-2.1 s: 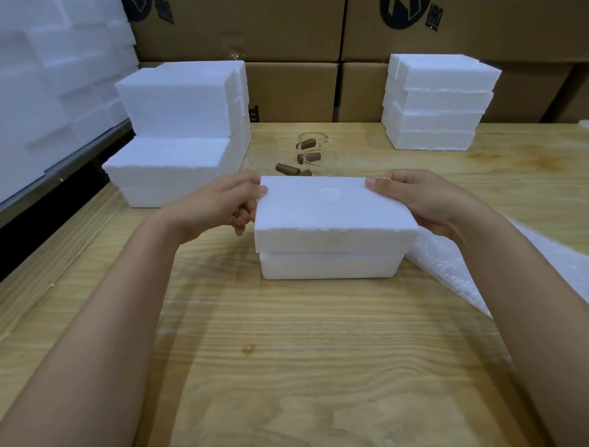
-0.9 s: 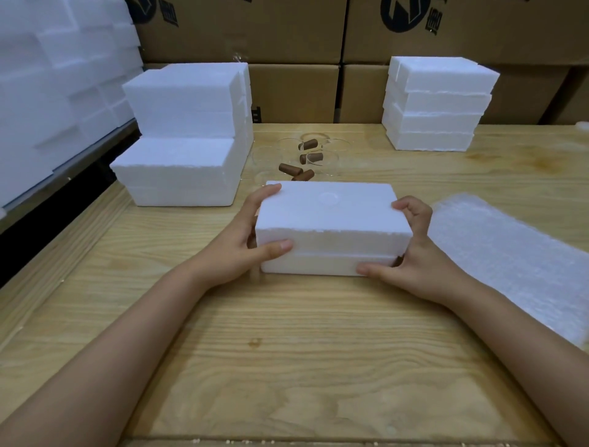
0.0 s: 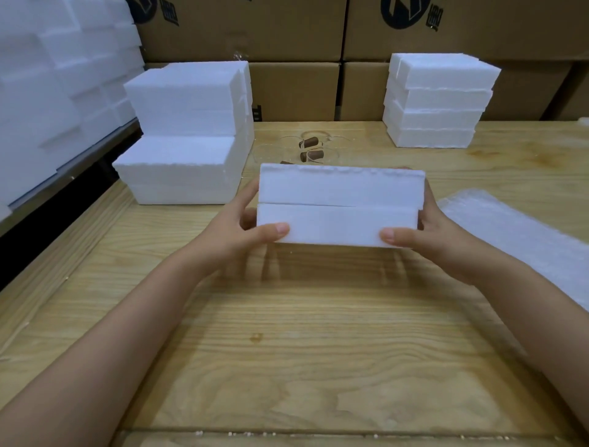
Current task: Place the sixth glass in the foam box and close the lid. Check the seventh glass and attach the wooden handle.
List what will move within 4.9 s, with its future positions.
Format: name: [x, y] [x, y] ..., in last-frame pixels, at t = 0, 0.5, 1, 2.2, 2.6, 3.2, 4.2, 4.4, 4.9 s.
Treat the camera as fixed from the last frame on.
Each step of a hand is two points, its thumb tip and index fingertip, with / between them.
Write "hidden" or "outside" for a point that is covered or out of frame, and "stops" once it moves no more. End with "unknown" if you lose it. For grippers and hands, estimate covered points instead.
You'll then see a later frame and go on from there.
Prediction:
white foam box with lid: [340, 206] [328, 210] [176, 124] [167, 114] stops
glass cup with wooden handle: [322, 165] [322, 165] [322, 165] [322, 165] [322, 165] [319, 164] [315, 198] [316, 196] [323, 204]
left hand: [288, 228]/[285, 175] [270, 196]/[268, 177] [121, 120]/[131, 105] [223, 149]/[231, 154] [294, 198]/[299, 206] [293, 198]/[300, 204] [340, 227]/[315, 193] [341, 222]/[318, 180] [327, 223]/[320, 180]
right hand: [385, 238]/[386, 169] [368, 243]/[381, 166] [214, 161]/[230, 86] [288, 155]/[300, 135] [328, 187]/[332, 186] [294, 176]/[299, 182] [362, 193]/[347, 194] [349, 170]/[346, 190] [301, 188]/[341, 190]

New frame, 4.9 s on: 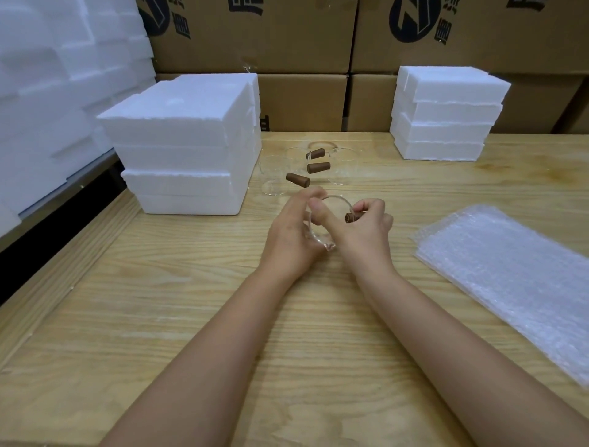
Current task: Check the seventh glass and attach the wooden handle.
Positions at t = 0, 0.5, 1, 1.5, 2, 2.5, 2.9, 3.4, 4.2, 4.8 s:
glass cup with wooden handle: [329, 220] [315, 214] [322, 219] [331, 229] [312, 208] [321, 207] [323, 210] [336, 222] [321, 209] [331, 217]
left hand: [333, 237]/[326, 194] [334, 234]/[318, 187] [344, 242]/[326, 194] [336, 244]/[332, 201] [338, 231]/[311, 190] [340, 232]/[296, 159] [343, 235]/[327, 179] [338, 237]/[337, 193] [344, 229]/[328, 182] [349, 238]/[337, 185]
right hand: [308, 203]/[348, 205] [308, 232]/[336, 202] [339, 200]/[348, 219] [309, 214]/[346, 218] [353, 207]/[352, 194] [368, 187]/[360, 205] [368, 185]/[362, 202] [323, 199]/[357, 199] [328, 220]/[337, 202] [338, 193]/[349, 210]

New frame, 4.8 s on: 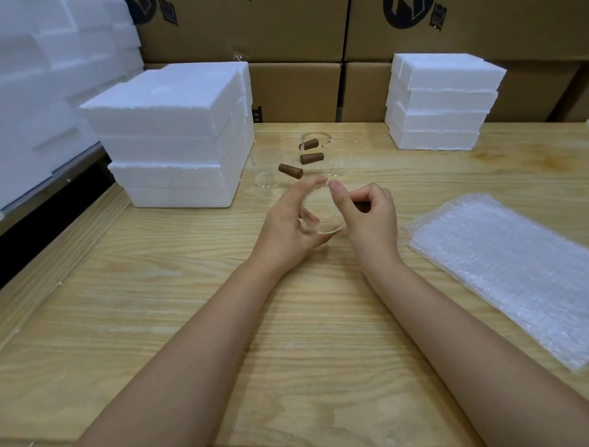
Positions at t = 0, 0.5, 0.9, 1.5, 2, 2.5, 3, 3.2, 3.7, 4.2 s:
glass cup with wooden handle: [323, 207] [325, 205] [320, 203] [329, 208] [315, 199] [315, 199] [317, 200] [323, 205] [326, 191] [318, 189]
left hand: [341, 228]/[329, 175] [331, 227]/[324, 181] [341, 226]/[325, 177] [336, 234]/[329, 185] [338, 222]/[323, 172] [340, 222]/[315, 174] [342, 223]/[321, 169] [339, 225]/[325, 172] [317, 179]/[305, 175] [313, 197]/[309, 179]
right hand: [330, 183]/[342, 200] [296, 215]/[335, 193] [334, 190]/[326, 182] [310, 197]/[335, 197] [308, 208]/[330, 177] [358, 184]/[352, 193] [360, 183]/[354, 188] [361, 187]/[357, 192] [372, 179]/[370, 180] [328, 186]/[359, 182]

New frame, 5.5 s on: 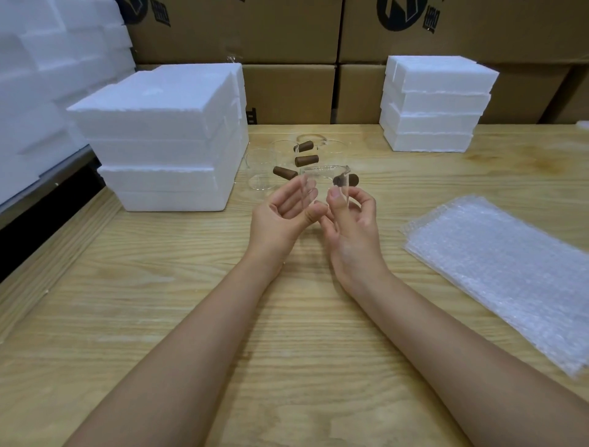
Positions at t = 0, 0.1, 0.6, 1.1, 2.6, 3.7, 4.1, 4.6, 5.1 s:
glass cup with wooden handle: [325, 188] [327, 186] [328, 187] [333, 192] [330, 186] [309, 194] [318, 202] [323, 201] [309, 208]
left hand: [325, 207]/[308, 177] [321, 192]/[304, 175] [317, 203]/[306, 181] [329, 209]/[310, 177] [321, 201]/[315, 180] [307, 191]/[303, 192] [330, 202]/[313, 190] [333, 216]/[312, 184] [299, 184]/[319, 197]
right hand: [330, 190]/[339, 189] [339, 186]/[340, 188] [349, 180]/[326, 185] [330, 189]/[356, 179] [342, 177]/[325, 175] [380, 174]/[362, 169] [366, 179]/[354, 198] [371, 179]/[358, 203] [316, 197]/[321, 191]

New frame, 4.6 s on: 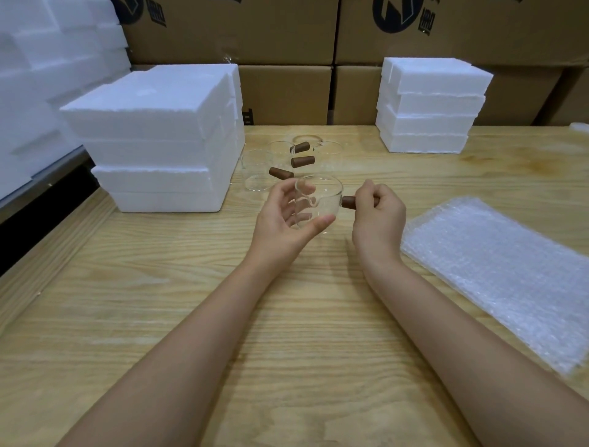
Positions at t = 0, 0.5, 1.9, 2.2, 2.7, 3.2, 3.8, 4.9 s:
glass cup with wooden handle: [318, 202] [304, 209] [315, 206] [308, 203] [308, 207] [316, 203] [307, 204] [311, 218]
left hand: [329, 217]/[308, 185] [294, 185]/[315, 198] [328, 228]/[303, 163] [332, 225]/[294, 174] [329, 212]/[302, 182] [336, 227]/[313, 173] [330, 229]/[297, 181] [331, 228]/[300, 194]
right hand: [366, 180]/[353, 204] [311, 198]/[316, 192] [361, 196]/[340, 209] [359, 178]/[350, 202] [353, 182]/[345, 194] [353, 203]/[340, 204] [356, 193]/[343, 193] [371, 187]/[374, 192]

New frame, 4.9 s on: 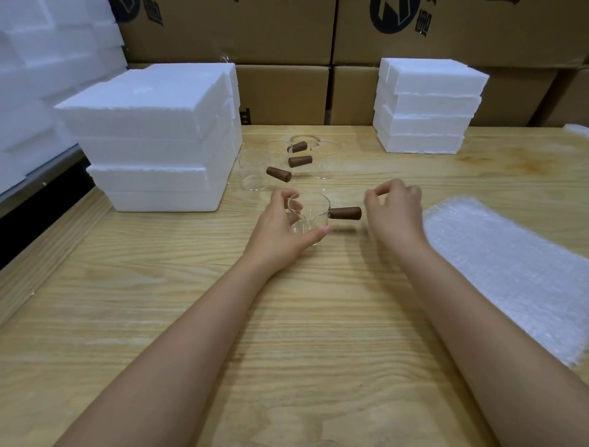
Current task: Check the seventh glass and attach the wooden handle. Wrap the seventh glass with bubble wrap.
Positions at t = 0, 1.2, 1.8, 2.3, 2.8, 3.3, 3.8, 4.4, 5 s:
glass cup with wooden handle: [308, 218] [288, 209] [288, 209] [288, 209] [290, 169] [329, 208] [339, 207] [334, 194] [314, 206]
bubble wrap bag: [502, 269] [383, 195] [380, 226] [383, 239] [375, 240] [350, 209] [345, 205] [331, 194] [326, 178]
left hand: [328, 228]/[298, 193] [323, 207]/[322, 175] [344, 224]/[346, 210] [345, 243]/[365, 243] [341, 245]/[351, 238] [307, 214]/[316, 206] [311, 202]/[325, 164] [268, 175]/[259, 162] [307, 192]/[303, 174]
right hand: [369, 187]/[371, 192] [405, 168]/[384, 161] [389, 193]/[361, 187] [321, 180]/[315, 185] [320, 171]/[316, 175] [360, 204]/[348, 206] [358, 196]/[365, 197] [359, 185]/[348, 185] [338, 186]/[338, 186]

